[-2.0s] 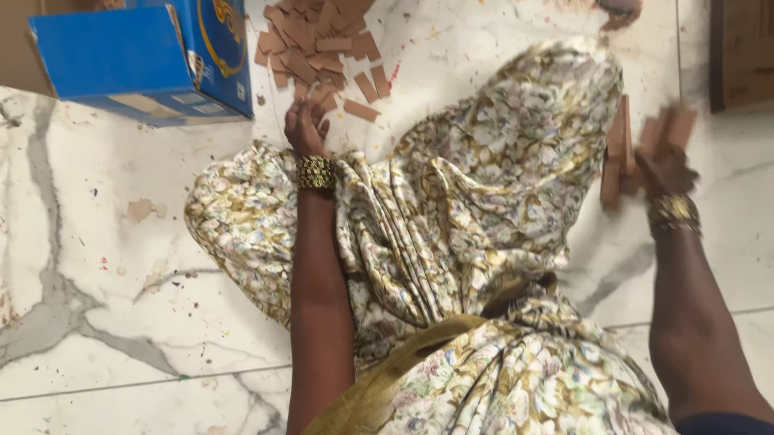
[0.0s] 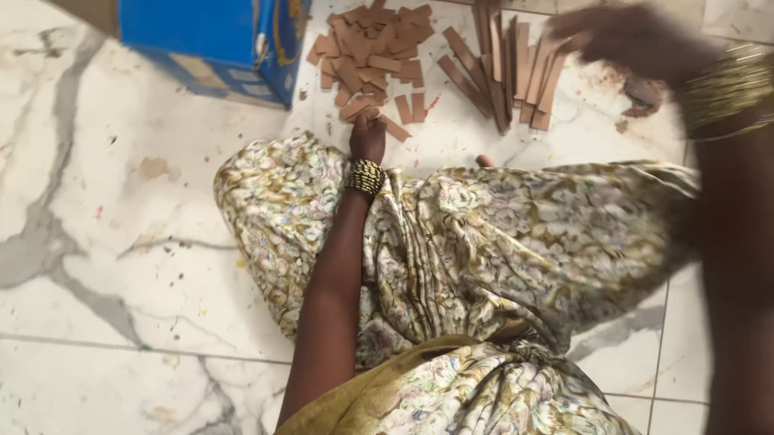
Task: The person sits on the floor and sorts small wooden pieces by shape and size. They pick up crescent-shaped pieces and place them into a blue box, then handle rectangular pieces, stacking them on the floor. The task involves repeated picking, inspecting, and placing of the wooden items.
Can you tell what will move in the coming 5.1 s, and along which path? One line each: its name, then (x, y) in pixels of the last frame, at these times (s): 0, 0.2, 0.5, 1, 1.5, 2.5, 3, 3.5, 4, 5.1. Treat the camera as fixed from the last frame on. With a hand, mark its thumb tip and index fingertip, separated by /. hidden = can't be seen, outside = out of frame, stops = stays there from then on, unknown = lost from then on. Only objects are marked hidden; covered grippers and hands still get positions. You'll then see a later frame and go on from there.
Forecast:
long wooden strip: (463, 85) (463, 85) (463, 85) (448, 111) (446, 89) (469, 91) (382, 130) (386, 128) (401, 122) (393, 116)
long wooden strip: hidden hidden hidden hidden hidden hidden hidden hidden (428, 114) (409, 137)
small rectangular wooden piece: (394, 128) (399, 136) (404, 136) (394, 124) (370, 111) hidden hidden hidden hidden hidden
left hand: (388, 107)/(379, 98) (397, 139)/(401, 117) (413, 146)/(397, 127) (397, 123)/(391, 117) (379, 115)/(375, 107) (402, 119)/(403, 112) (390, 117)/(396, 120) (394, 114)/(397, 120) (406, 116)/(410, 111) (409, 125)/(410, 122)
right hand: (596, 45)/(569, 37) (491, 100)/(487, 97) (462, 90)/(468, 79) (461, 109)/(461, 106) (463, 85)/(460, 71) (474, 105)/(470, 95) (480, 90)/(497, 62) (478, 82)/(507, 72) (431, 119)/(436, 104) (437, 117)/(432, 99)

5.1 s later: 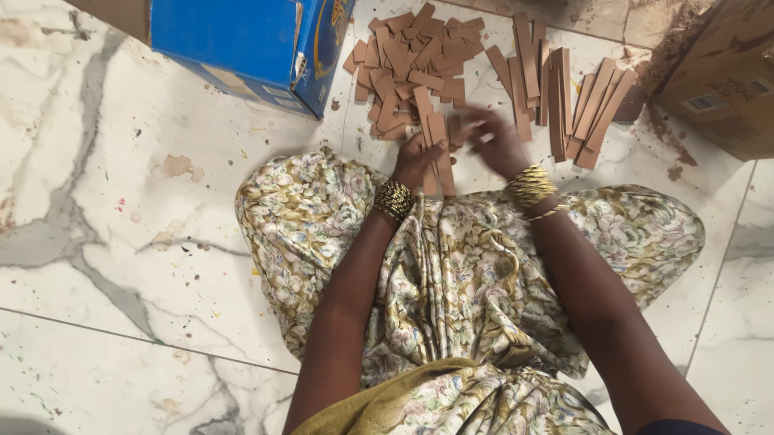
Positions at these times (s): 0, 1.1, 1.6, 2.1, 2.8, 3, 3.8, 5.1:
brown cardboard box: (721, 82) (721, 82) (723, 101) (727, 135) (715, 94) stops
long wooden strip: (427, 128) (423, 126) (422, 128) (414, 125) (432, 125) (426, 123) (529, 70) (529, 70)
small rectangular wooden piece: (456, 130) (456, 130) (456, 130) (456, 130) hidden hidden (455, 135) (431, 137)
left hand: (443, 141)/(444, 136) (435, 142)/(436, 137) (435, 142)/(437, 138) (427, 143)/(429, 139) (442, 143)/(441, 137) (435, 136)/(439, 133) (395, 126)/(384, 106) (417, 128)/(429, 133)

